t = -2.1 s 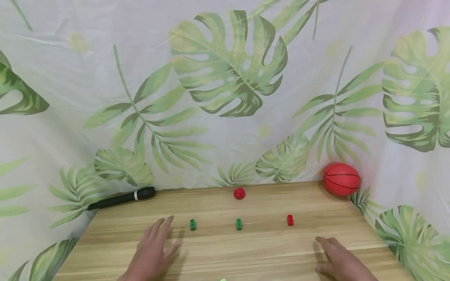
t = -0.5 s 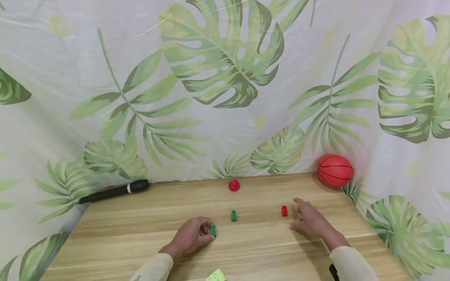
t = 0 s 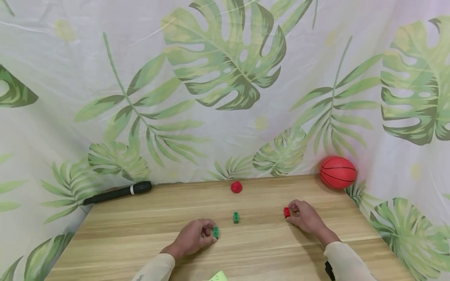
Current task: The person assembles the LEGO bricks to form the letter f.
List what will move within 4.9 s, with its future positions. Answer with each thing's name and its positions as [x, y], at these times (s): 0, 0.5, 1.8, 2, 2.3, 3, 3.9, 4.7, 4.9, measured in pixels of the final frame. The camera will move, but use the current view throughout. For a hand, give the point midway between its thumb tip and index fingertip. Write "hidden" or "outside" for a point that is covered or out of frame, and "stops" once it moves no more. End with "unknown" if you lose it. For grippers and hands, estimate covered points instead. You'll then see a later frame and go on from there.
small red LEGO brick: [287, 212] [287, 212] [216, 226] [213, 229] stops
right hand: [278, 213] [277, 215] [208, 228] [204, 231] stops

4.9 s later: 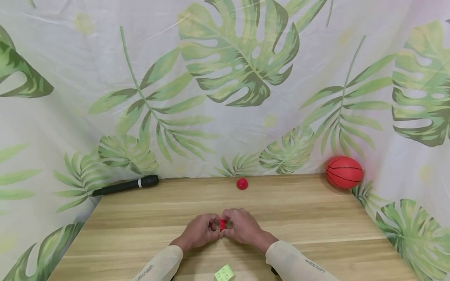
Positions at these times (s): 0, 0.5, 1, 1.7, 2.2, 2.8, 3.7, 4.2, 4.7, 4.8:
long orange LEGO brick: hidden hidden hidden hidden [268, 278] [256, 226] [224, 221] stops
right hand: [214, 227] [230, 249] outside outside [255, 280] [246, 226] [213, 221] stops

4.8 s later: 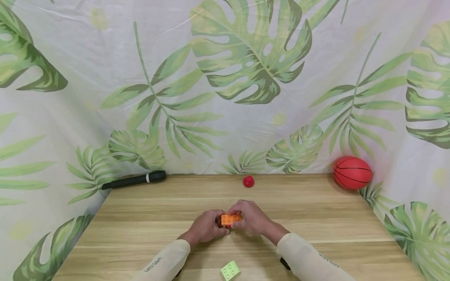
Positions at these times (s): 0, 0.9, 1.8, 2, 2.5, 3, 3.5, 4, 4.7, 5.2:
small green LEGO brick: [248, 211] [248, 211] [248, 211] [248, 211] [248, 211] [248, 211] [248, 211] [249, 211] [249, 209] [232, 207]
right hand: [221, 220] [222, 220] [223, 220] [223, 219] [246, 203] [249, 206] [240, 211] [240, 212] [240, 210] [224, 206]

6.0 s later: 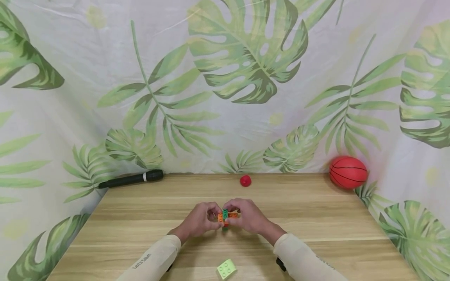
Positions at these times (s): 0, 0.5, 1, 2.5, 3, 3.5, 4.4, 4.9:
pale lime LEGO brick: [226, 269] [226, 269] [226, 269] [226, 269] [226, 269] [227, 271] [228, 271] [234, 226]
right hand: [216, 214] [216, 215] [217, 215] [217, 215] [219, 244] [215, 274] [217, 271] [224, 227]

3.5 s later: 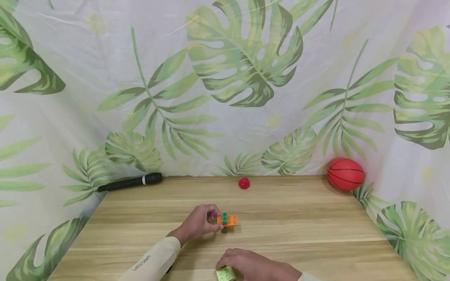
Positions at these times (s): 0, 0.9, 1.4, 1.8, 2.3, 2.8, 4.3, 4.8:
pale lime LEGO brick: [226, 273] [227, 273] [233, 227] [234, 211] [229, 213] stops
right hand: [213, 276] [216, 273] [222, 228] [224, 210] [219, 213] stops

